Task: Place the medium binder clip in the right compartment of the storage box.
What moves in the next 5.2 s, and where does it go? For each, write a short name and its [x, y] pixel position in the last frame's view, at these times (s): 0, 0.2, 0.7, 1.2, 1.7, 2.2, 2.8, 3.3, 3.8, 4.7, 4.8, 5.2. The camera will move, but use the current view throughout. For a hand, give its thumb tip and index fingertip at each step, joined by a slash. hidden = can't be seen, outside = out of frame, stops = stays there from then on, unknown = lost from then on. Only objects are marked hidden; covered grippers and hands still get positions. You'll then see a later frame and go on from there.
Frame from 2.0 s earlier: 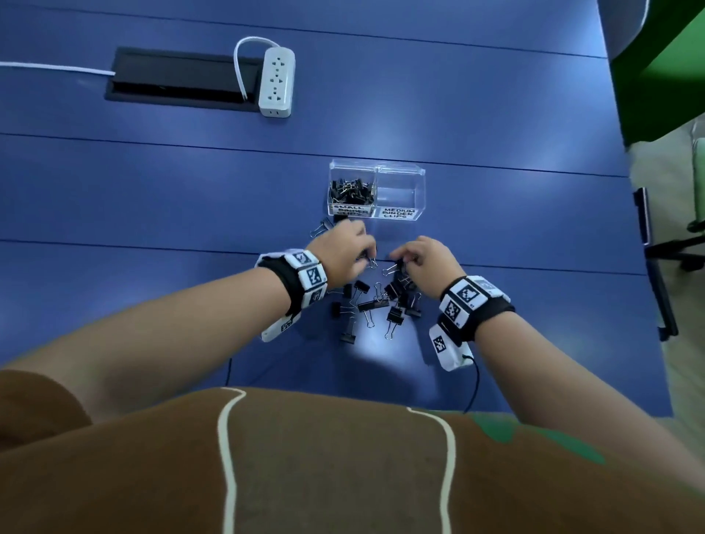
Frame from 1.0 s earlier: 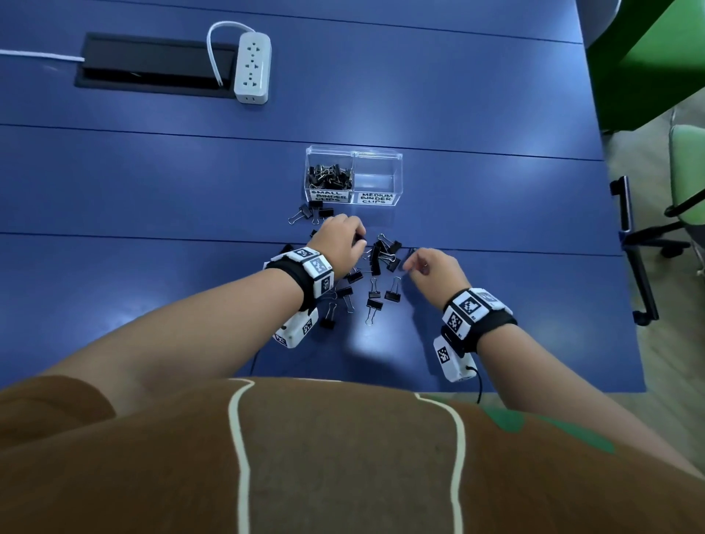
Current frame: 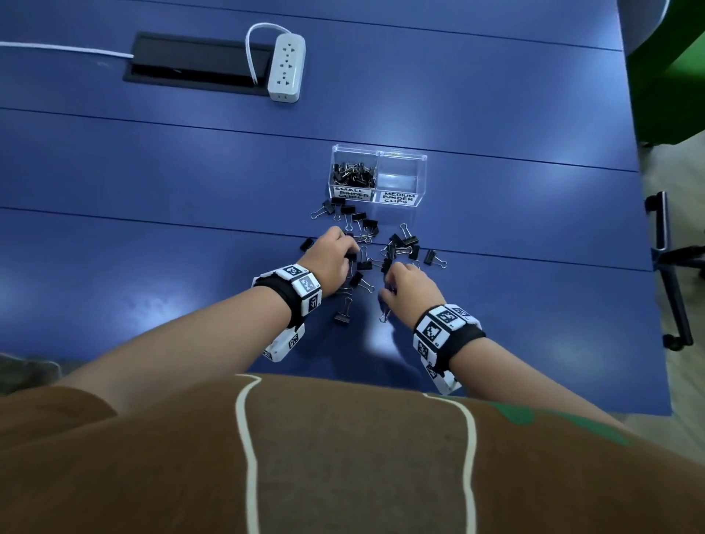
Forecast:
black binder clip: hidden hidden hidden hidden hidden hidden [417, 157] [401, 181] hidden hidden hidden hidden
black binder clip: hidden hidden hidden [310, 247] [306, 244] [310, 248] [337, 216] [396, 156] hidden hidden hidden hidden
black binder clip: hidden hidden hidden hidden hidden hidden hidden [433, 258] [435, 258] [430, 246] [432, 217] [401, 173]
black binder clip: hidden hidden hidden hidden hidden hidden hidden hidden [395, 241] [395, 242] [393, 242] [379, 231]
left hand: [343, 259]/[355, 252] [325, 260]/[335, 251] [328, 278]/[326, 259] [321, 286]/[315, 268] [308, 251]/[307, 233] [311, 254]/[307, 243] [349, 222]/[341, 213] [409, 164]/[402, 158] [399, 246]/[395, 236] [393, 248]/[392, 235] [392, 247]/[389, 236] [380, 234]/[377, 227]
right hand: [385, 291]/[391, 286] [384, 276]/[386, 272] [359, 170]/[361, 167] [357, 247]/[351, 239] [347, 255]/[331, 246] [356, 256]/[350, 250] [416, 162]/[416, 153] [444, 197]/[435, 196] [437, 265]/[430, 258] [434, 251]/[429, 247] [435, 222]/[432, 217] [415, 173]/[407, 170]

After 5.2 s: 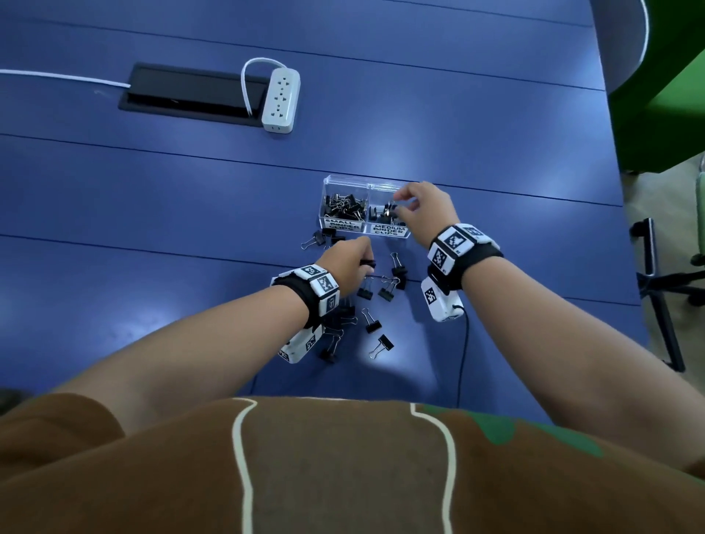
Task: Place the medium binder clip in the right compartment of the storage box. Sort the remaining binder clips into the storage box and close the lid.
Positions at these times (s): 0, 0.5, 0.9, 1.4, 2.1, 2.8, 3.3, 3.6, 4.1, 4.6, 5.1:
black binder clip: [384, 344] [384, 344] [384, 344] [384, 344] [384, 344] [384, 344] [405, 333] [392, 327] [391, 318] [400, 213] hidden
black binder clip: [372, 325] [372, 325] [372, 325] [372, 325] [372, 325] [372, 325] [372, 325] [375, 330] [383, 316] [394, 213] hidden
black binder clip: hidden hidden hidden hidden [369, 307] [369, 307] [371, 311] [366, 305] [355, 279] [356, 283] [341, 276]
black binder clip: [368, 263] [387, 199] hidden hidden hidden hidden hidden hidden hidden hidden hidden
black binder clip: [399, 270] [401, 277] [407, 282] [411, 284] [408, 211] hidden hidden hidden hidden hidden hidden
black binder clip: [387, 293] [387, 293] [389, 292] [385, 286] [367, 263] [385, 215] hidden hidden hidden hidden hidden
left hand: [370, 267]/[366, 260] [388, 205]/[398, 192] [395, 298]/[387, 280] [374, 296]/[379, 284] [367, 269]/[368, 260] [383, 228]/[385, 214] [362, 309]/[375, 303] [362, 304]/[366, 300] [347, 276]/[346, 268] [359, 289]/[353, 270] [338, 282]/[339, 269]
right hand: [404, 208]/[396, 204] [405, 290]/[392, 266] [403, 295]/[402, 270] [412, 296]/[409, 280] [408, 216]/[402, 215] [387, 325]/[382, 308] [396, 334]/[407, 332] [381, 330]/[384, 307] [382, 322]/[388, 316] [393, 220]/[398, 212] [375, 258]/[353, 243]

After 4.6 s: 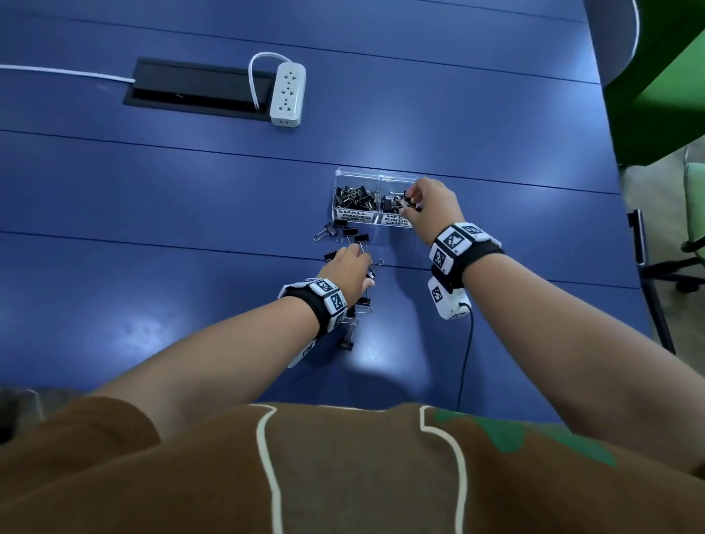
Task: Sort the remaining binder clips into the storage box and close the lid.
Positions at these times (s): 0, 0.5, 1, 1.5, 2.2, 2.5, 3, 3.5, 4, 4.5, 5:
black binder clip: hidden hidden hidden hidden [340, 286] [340, 286] [340, 286] [340, 286] [340, 286] [340, 286] [361, 270]
black binder clip: hidden hidden hidden hidden hidden [388, 296] [388, 296] [394, 291] [402, 248] [409, 201] hidden
black binder clip: [363, 302] [363, 302] [363, 302] [363, 302] [363, 302] [363, 302] [363, 302] [363, 302] [367, 302] [405, 201] hidden
black binder clip: hidden hidden hidden hidden [338, 253] [338, 253] [337, 256] [336, 268] [329, 263] [332, 254] [387, 188]
black binder clip: hidden hidden [380, 261] [373, 263] [360, 255] [378, 247] hidden hidden hidden hidden hidden
black binder clip: [370, 273] [356, 266] [408, 197] hidden hidden hidden hidden hidden hidden hidden hidden
left hand: [373, 278]/[366, 261] [353, 272]/[353, 260] [410, 202]/[408, 188] [354, 216]/[364, 215] [334, 247]/[329, 221] [335, 253]/[327, 244] [338, 263]/[338, 251] [329, 273]/[334, 252] [326, 271]/[325, 257] [337, 265]/[330, 257] [389, 196]/[388, 183]
right hand: [407, 209]/[411, 201] [387, 248]/[364, 234] [405, 276]/[412, 276] [373, 274]/[371, 258] [372, 260]/[364, 254] [376, 252]/[374, 247] [395, 256]/[376, 249] [388, 299]/[392, 290] [378, 306]/[364, 299] [403, 210]/[400, 201] [377, 286]/[363, 274]

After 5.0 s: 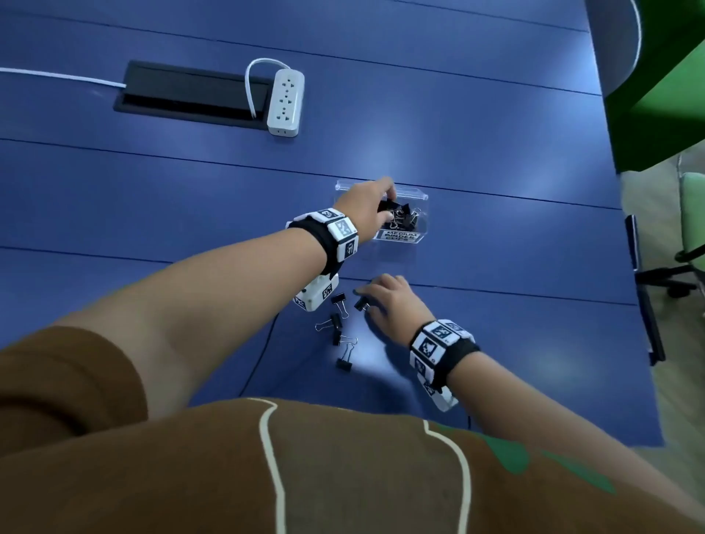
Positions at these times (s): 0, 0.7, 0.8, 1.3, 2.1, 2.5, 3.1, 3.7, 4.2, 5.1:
black binder clip: [345, 362] [345, 362] [345, 362] [345, 362] [345, 362] [345, 362] [345, 362] [351, 351] [353, 323] hidden
black binder clip: [362, 303] [386, 310] hidden hidden hidden hidden hidden hidden hidden hidden
black binder clip: [336, 337] [336, 337] [336, 337] [336, 337] [336, 337] [336, 337] [336, 337] [336, 337] [338, 333] [433, 261]
black binder clip: [335, 320] [335, 320] [335, 320] [330, 306] hidden hidden hidden hidden hidden hidden
black binder clip: [338, 299] [338, 299] [338, 299] [338, 299] [338, 299] [326, 308] [335, 306] [336, 306] [338, 279] [408, 217]
black binder clip: [340, 241] [340, 241] [340, 241] [340, 241] hidden hidden [405, 212] hidden hidden hidden
left hand: [389, 214]/[388, 200] [364, 245]/[370, 240] [346, 274]/[356, 271] [325, 307]/[326, 300] [309, 301]/[313, 293] [326, 304]/[317, 299] [338, 308]/[329, 300] [339, 309]/[334, 302] [333, 278]/[340, 275] [404, 219]/[412, 205]
right hand: [376, 304]/[361, 291] [385, 305]/[386, 298] [376, 302]/[372, 300] [370, 293]/[362, 290] [359, 268]/[340, 249] [361, 275]/[369, 270] [412, 217]/[405, 210] [353, 356]/[348, 347] [358, 327]/[348, 327] [431, 270]/[424, 263]

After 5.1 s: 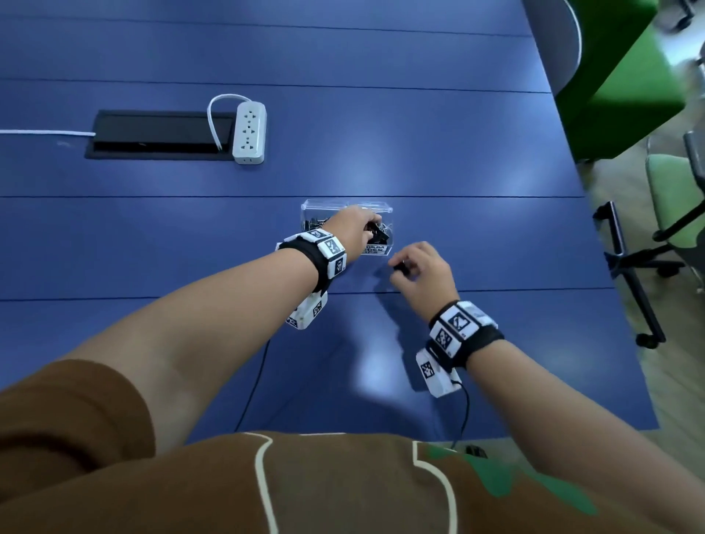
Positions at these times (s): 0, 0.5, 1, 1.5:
black binder clip: [401, 268] [360, 226] hidden hidden
clear plastic box lid: [347, 207] [347, 207] [347, 204] [347, 184]
left hand: [369, 231]/[377, 217] [316, 207]/[326, 199] [300, 209]/[301, 203] [297, 191]/[295, 183]
right hand: [399, 277]/[392, 271] [371, 234]/[359, 230] [375, 231]/[370, 229] [394, 187]/[383, 209]

